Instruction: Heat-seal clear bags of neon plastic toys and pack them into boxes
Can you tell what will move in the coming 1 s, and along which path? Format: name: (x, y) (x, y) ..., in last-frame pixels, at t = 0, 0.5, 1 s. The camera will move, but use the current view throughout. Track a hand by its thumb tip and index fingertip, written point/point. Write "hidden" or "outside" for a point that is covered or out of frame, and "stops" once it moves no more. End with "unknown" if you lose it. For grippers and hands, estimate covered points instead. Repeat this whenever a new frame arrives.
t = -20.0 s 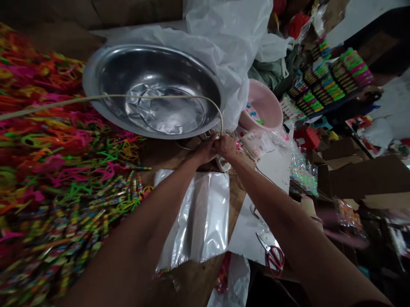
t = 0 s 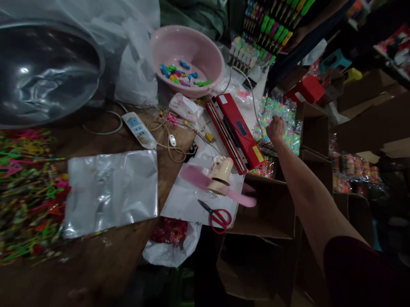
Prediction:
right hand: (275, 124)/(272, 119) (291, 178)/(286, 174) (237, 270)/(236, 259)

